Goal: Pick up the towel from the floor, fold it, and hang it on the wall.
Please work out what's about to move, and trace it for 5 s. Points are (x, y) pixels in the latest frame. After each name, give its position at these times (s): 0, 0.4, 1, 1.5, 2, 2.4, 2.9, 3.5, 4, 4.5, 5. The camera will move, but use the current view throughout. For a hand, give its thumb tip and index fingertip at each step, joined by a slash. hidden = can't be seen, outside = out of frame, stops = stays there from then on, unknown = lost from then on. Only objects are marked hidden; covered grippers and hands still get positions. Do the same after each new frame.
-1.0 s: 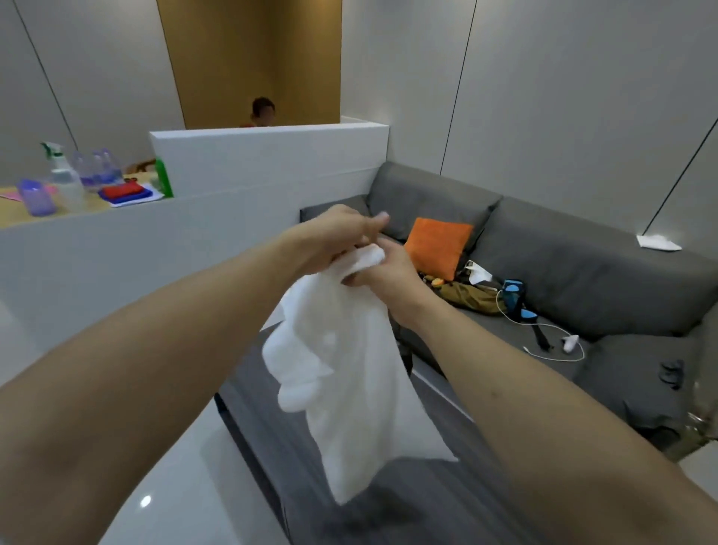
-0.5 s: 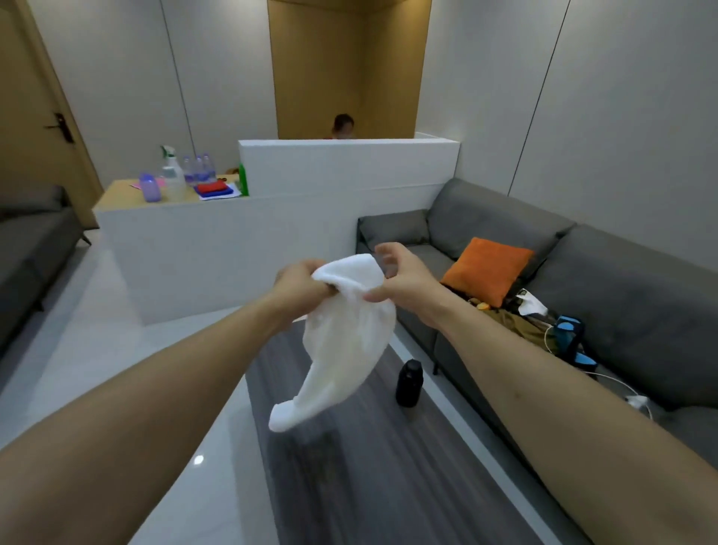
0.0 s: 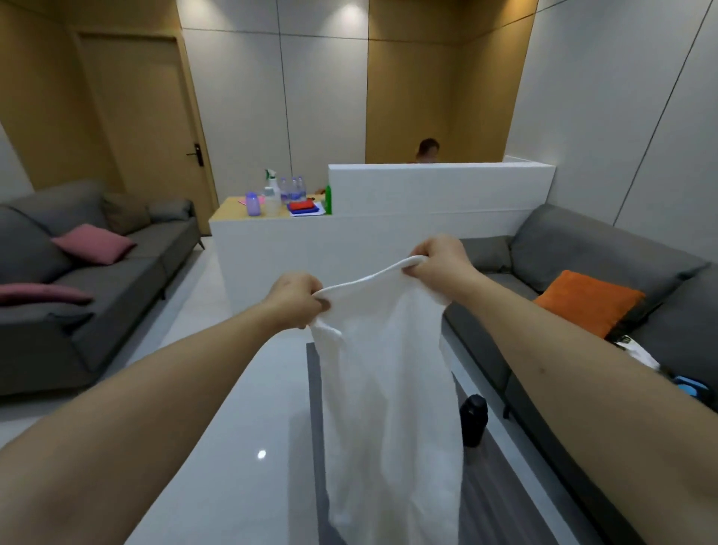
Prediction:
white towel: (389, 410) (344, 322) (369, 278) (418, 436) outside outside outside outside outside outside hidden
left hand: (321, 304)/(319, 313) (291, 223)/(289, 229) (309, 242)/(311, 245) (350, 462)/(346, 470) outside outside outside outside outside outside unknown
right hand: (408, 268)/(409, 272) (397, 219)/(400, 227) (435, 248)/(430, 250) (503, 453)/(492, 455) outside outside outside outside outside outside outside

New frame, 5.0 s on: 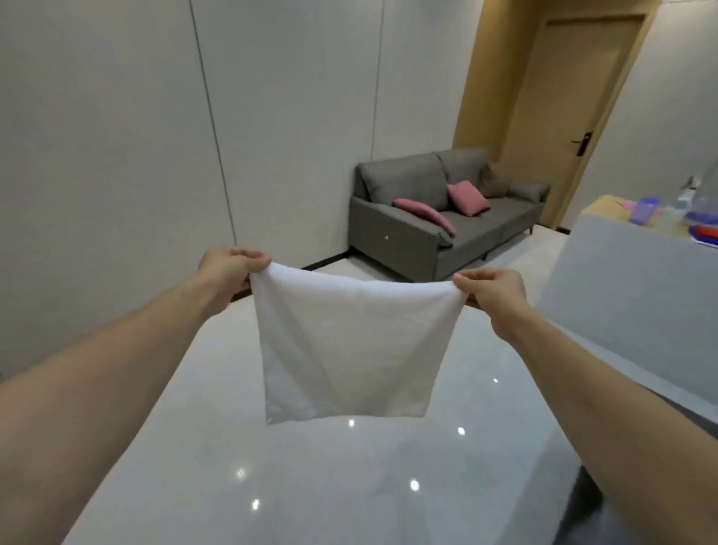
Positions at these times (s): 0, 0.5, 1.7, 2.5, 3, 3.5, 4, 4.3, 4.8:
white towel: (352, 346) (169, 268) outside hidden hidden hidden hidden hidden hidden
left hand: (270, 264)/(265, 259) (32, 226)/(17, 237) unknown
right hand: (451, 279)/(456, 278) (242, 206)/(249, 207) outside unknown

